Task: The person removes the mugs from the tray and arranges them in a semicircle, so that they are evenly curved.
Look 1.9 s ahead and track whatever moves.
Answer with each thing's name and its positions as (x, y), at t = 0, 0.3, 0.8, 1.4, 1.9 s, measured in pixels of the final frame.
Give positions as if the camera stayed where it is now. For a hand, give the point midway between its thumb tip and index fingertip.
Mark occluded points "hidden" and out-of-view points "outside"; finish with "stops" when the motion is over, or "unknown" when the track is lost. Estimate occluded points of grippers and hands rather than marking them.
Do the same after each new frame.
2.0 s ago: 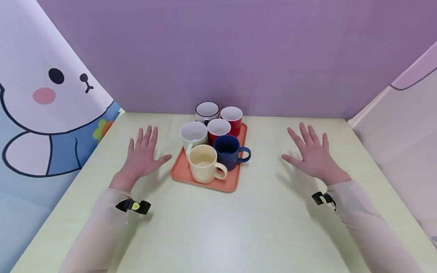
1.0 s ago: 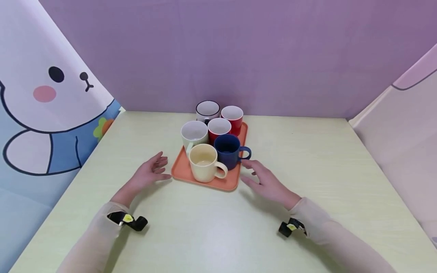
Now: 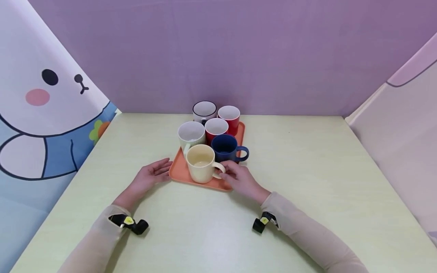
cream mug: (201, 163) (201, 163) (200, 164) (199, 162) (203, 151)
right hand: (217, 173) (217, 173) (217, 174) (218, 172) (223, 164)

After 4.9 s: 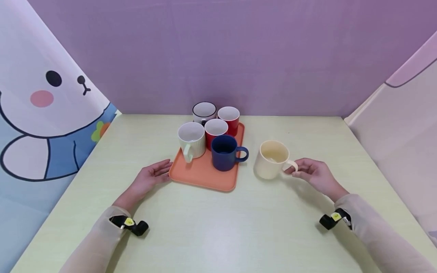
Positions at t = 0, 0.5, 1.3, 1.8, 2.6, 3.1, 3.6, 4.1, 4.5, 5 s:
cream mug: (272, 160) (272, 177) (277, 188) stops
right hand: (290, 171) (293, 185) (299, 195) (300, 194) (292, 160) (271, 145) (252, 141) (240, 145) (237, 150) (238, 152)

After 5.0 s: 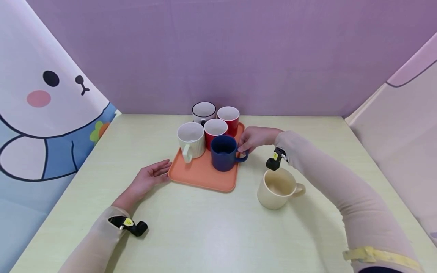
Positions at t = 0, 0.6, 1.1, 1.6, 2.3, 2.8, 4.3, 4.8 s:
dark blue mug: (224, 152) (222, 153) (227, 148) (235, 145) (257, 145) (267, 148) (279, 159) (280, 160)
right hand: (238, 152) (237, 153) (243, 145) (253, 141) (275, 144) (284, 149) (297, 165) (299, 168)

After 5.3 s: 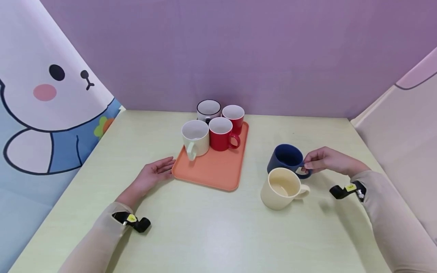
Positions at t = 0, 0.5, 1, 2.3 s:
right hand: (303, 169) (303, 160) (304, 148) (249, 129)

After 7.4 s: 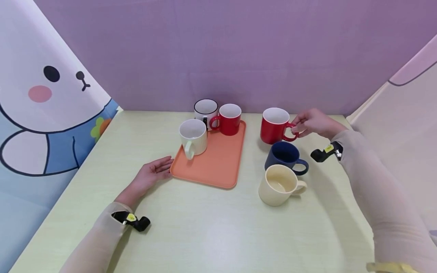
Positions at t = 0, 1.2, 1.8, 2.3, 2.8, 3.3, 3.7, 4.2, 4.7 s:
red mug with white inside: (274, 126) (299, 136) (303, 141) (302, 146) stops
right hand: (290, 129) (313, 144) (318, 151) (316, 156) (315, 157) (315, 157) (318, 149) (313, 133) (289, 124)

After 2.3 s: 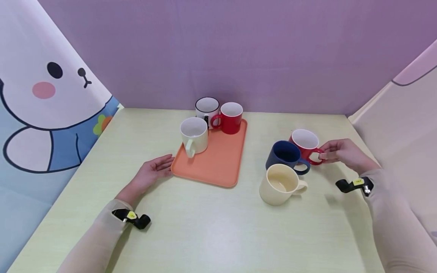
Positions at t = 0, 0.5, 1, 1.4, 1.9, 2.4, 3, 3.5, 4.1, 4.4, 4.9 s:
right hand: (318, 156) (316, 156) (316, 157) (319, 149) (315, 132) (290, 123) (249, 123) (221, 130) (196, 144) (190, 149) (185, 145)

